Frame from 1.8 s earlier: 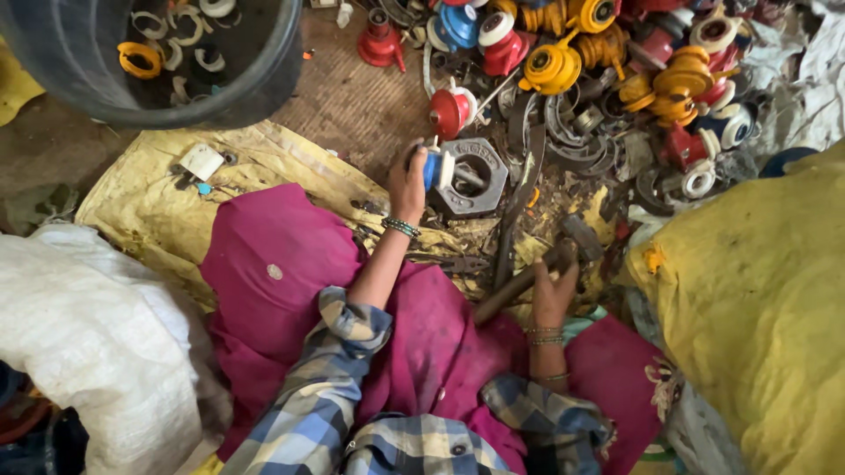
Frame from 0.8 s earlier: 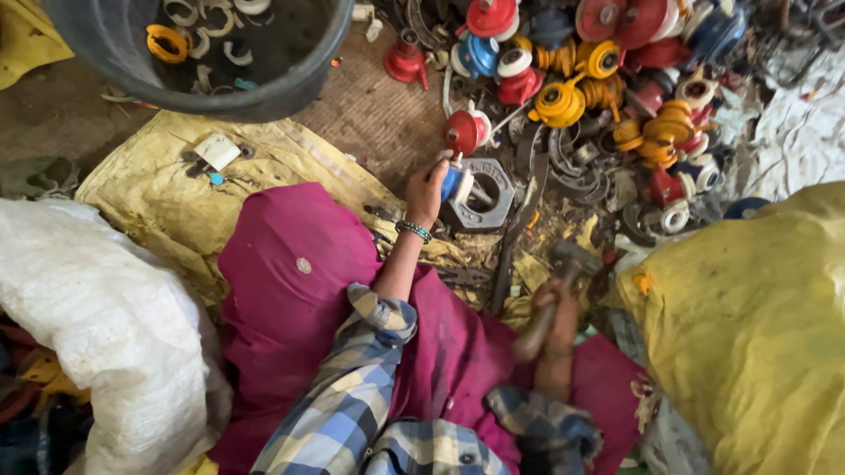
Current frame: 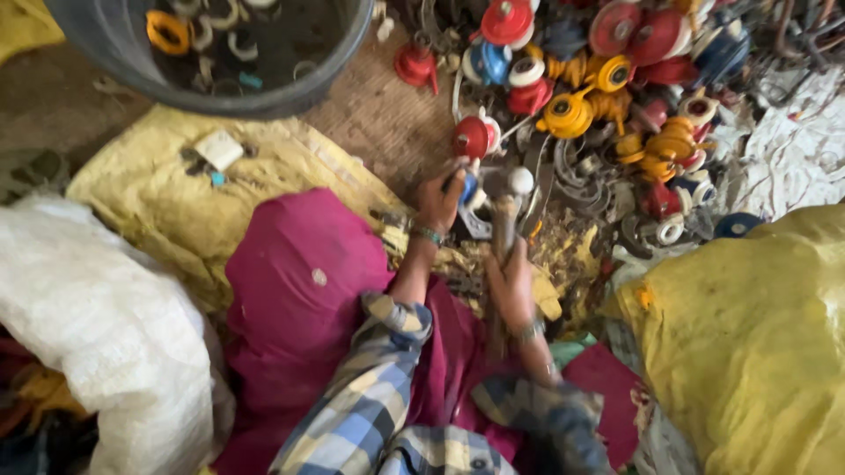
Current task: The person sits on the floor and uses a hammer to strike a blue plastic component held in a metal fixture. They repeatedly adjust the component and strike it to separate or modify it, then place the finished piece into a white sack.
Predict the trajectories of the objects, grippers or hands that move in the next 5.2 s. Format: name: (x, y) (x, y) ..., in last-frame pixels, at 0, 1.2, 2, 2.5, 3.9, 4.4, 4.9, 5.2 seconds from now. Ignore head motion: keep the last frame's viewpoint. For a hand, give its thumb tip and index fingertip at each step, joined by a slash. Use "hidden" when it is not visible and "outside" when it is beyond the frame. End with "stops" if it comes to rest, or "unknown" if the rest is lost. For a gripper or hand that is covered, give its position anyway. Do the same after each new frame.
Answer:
blue plastic regulator body: (462, 186) (469, 182) (442, 185) (434, 185) (460, 216) (434, 219) (426, 235) (431, 235)
wooden-handled hammer: (503, 244) (670, 243) (569, 281) (544, 301) (545, 299) (546, 296) (551, 294) (554, 294)
white plastic collar ring: (477, 193) (483, 187) (455, 191) (447, 192) (463, 235) (442, 228) (437, 240) (436, 250)
left hand: (460, 172)/(461, 160) (465, 167)/(469, 157) (437, 118)/(399, 66) (424, 183)/(415, 165) (472, 187)/(451, 177) (461, 195)/(432, 177) (445, 213)/(430, 192) (444, 243)/(424, 219)
right hand: (488, 249)/(509, 234) (604, 242)/(619, 225) (562, 277)/(562, 273) (545, 286)/(533, 293) (549, 288)/(537, 292) (549, 286)/(538, 288) (552, 279)/(539, 282) (554, 280)/(544, 283)

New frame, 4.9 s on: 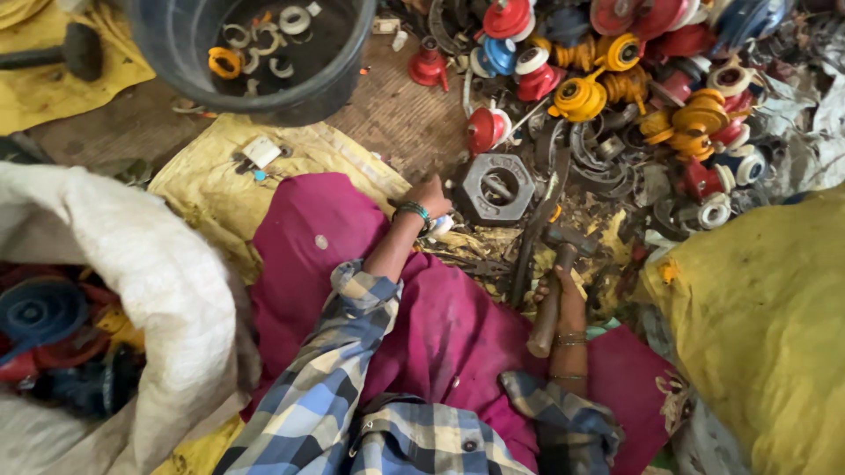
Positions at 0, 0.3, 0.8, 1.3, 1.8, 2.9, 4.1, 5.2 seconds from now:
blue plastic regulator body: (432, 220) (435, 221) (464, 179) (462, 204) (468, 192) stops
wooden-handled hammer: (558, 280) (560, 280) (559, 281) (558, 282) (556, 288) (557, 283) (583, 244) (559, 258)
white plastic collar ring: (442, 226) (441, 235) (483, 185) (482, 204) (490, 194) (485, 199) (484, 198) (494, 196)
left hand: (450, 200)/(437, 181) (449, 229)/(432, 207) (481, 189)/(462, 150) (475, 213)/(454, 174) (481, 199)/(464, 177) (462, 163)/(464, 159) (456, 165)/(461, 170) (458, 161)/(462, 170)
right hand: (558, 264)/(547, 269) (560, 264)/(551, 269) (559, 267)/(547, 271) (558, 272)/(547, 276) (559, 269)/(548, 272) (559, 270)/(553, 272) (541, 256)/(572, 245) (558, 265)/(556, 265)

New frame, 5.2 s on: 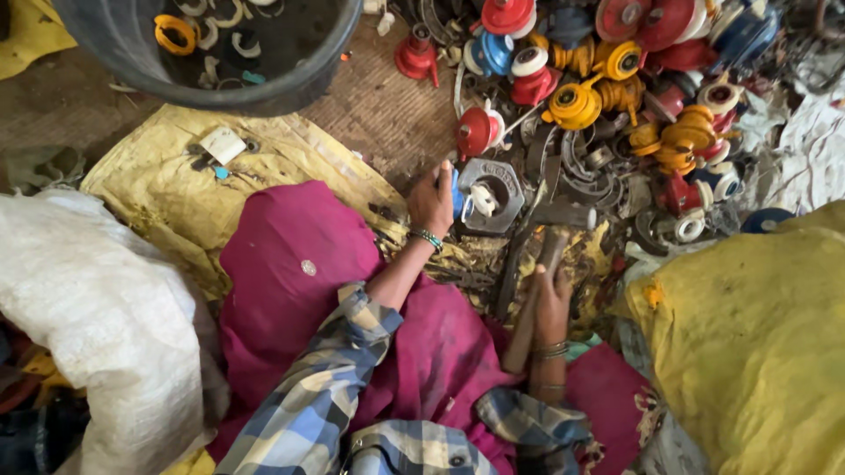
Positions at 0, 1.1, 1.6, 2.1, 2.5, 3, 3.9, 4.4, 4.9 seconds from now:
blue plastic regulator body: (454, 193) (457, 190) (458, 190) (503, 199) (486, 210) (460, 198) (459, 189) (469, 185) (462, 170)
wooden-handled hammer: (545, 268) (523, 314) (530, 304) (538, 293) stops
white plastic collar ring: (482, 201) (508, 205) outside (221, 63) stops
left hand: (447, 162)/(448, 169) (446, 145)/(446, 164) (461, 143)/(455, 155) (517, 213)/(518, 184) (502, 221)/(505, 196) (469, 166)/(463, 160) (459, 152)/(451, 151) (465, 147)/(454, 155) (474, 140)/(466, 141)
right hand: (541, 272)/(538, 271) (498, 212)/(513, 188) (486, 29)/outside (560, 252)/(573, 240) (530, 257)/(543, 243) (499, 257)/(528, 224) (499, 241)/(519, 215) (485, 241)/(492, 210) unknown

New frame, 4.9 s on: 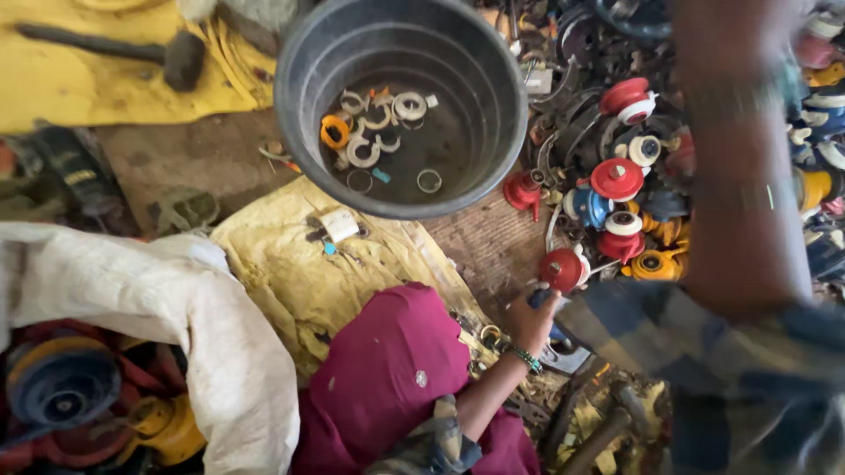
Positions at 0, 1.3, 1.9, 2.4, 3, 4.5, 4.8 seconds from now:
blue plastic regulator body: (544, 306) (572, 357) (554, 362) (547, 346) (524, 334) (499, 334) (486, 315)
long curved metal blade: (572, 396) (572, 396) (572, 396) (572, 396) (572, 396) (588, 404) (588, 402)
left hand: (565, 285)/(552, 280) (573, 376)/(592, 356) (560, 374)/(575, 351) (555, 327)/(558, 315) (536, 334)/(527, 319) (494, 348)/(520, 320) (494, 334)/(489, 290)

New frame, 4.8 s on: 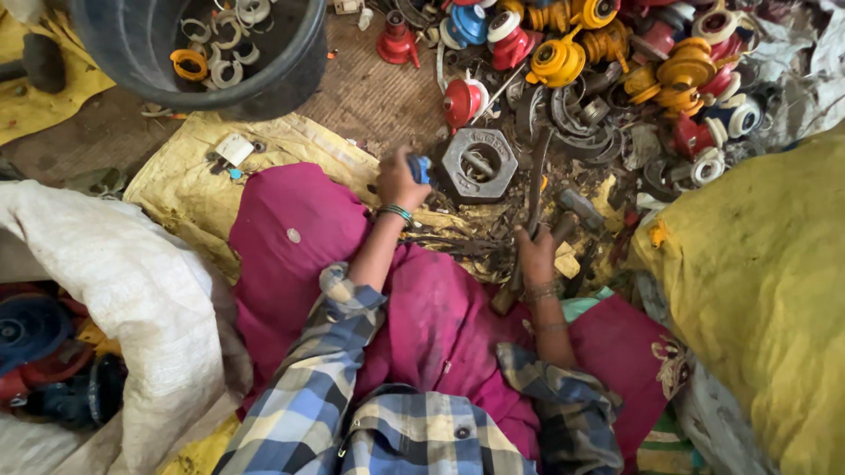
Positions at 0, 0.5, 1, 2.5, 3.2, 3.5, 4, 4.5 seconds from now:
blue plastic regulator body: (419, 169) (443, 183) (455, 188) (455, 186) (441, 174) (442, 176) (456, 144) (448, 148)
long curved metal blade: (535, 205) (503, 178) (477, 186) (486, 166) (493, 200) (517, 187) (547, 188) (520, 197)
left hand: (433, 183)/(412, 144) (468, 203)/(432, 148) (456, 207)/(429, 140) (459, 207)/(431, 144) (455, 204)/(428, 138) (443, 183)/(444, 156) (460, 172)/(448, 133) (420, 140)/(458, 147)
right hand: (516, 223)/(521, 227) (498, 235)/(507, 232) (484, 236)/(496, 234) (489, 236)/(499, 238) (495, 236)/(498, 245) (511, 231)/(511, 242) (524, 232)/(525, 237) (500, 232)/(516, 219)

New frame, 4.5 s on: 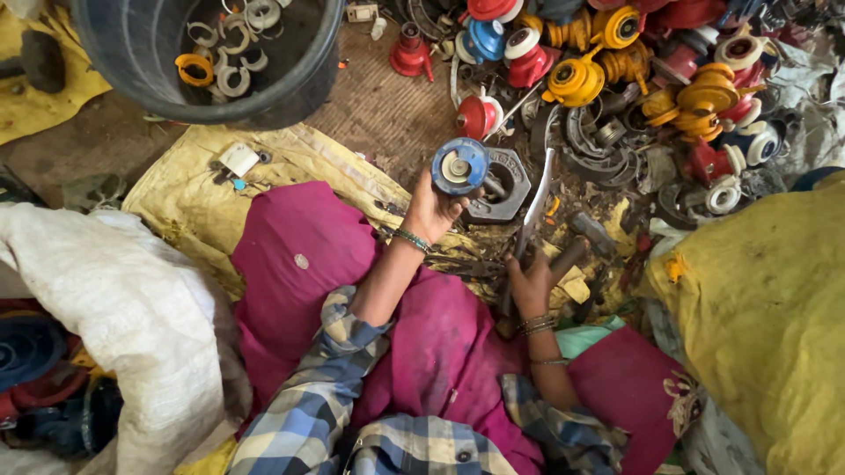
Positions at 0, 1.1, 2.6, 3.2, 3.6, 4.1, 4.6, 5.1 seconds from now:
blue plastic regulator body: (459, 166) (502, 262) (470, 196) (479, 191) stops
wooden-handled hammer: (565, 260) (565, 260) (566, 267) (572, 266) (575, 264) (516, 248) (515, 245) (549, 231)
long curved metal blade: (531, 218) (508, 231) stops
left hand: (431, 156)/(470, 165) (502, 251)/(503, 242) (459, 163)/(459, 181) (466, 161)/(458, 172) (460, 166)/(460, 185) stops
right hand: (509, 252)/(526, 239) (516, 252)/(532, 231) (571, 257)/(561, 257) (573, 247)/(572, 249) (555, 271)/(566, 259) (502, 274)/(528, 249) (505, 274)/(536, 240) (524, 262)/(567, 234)

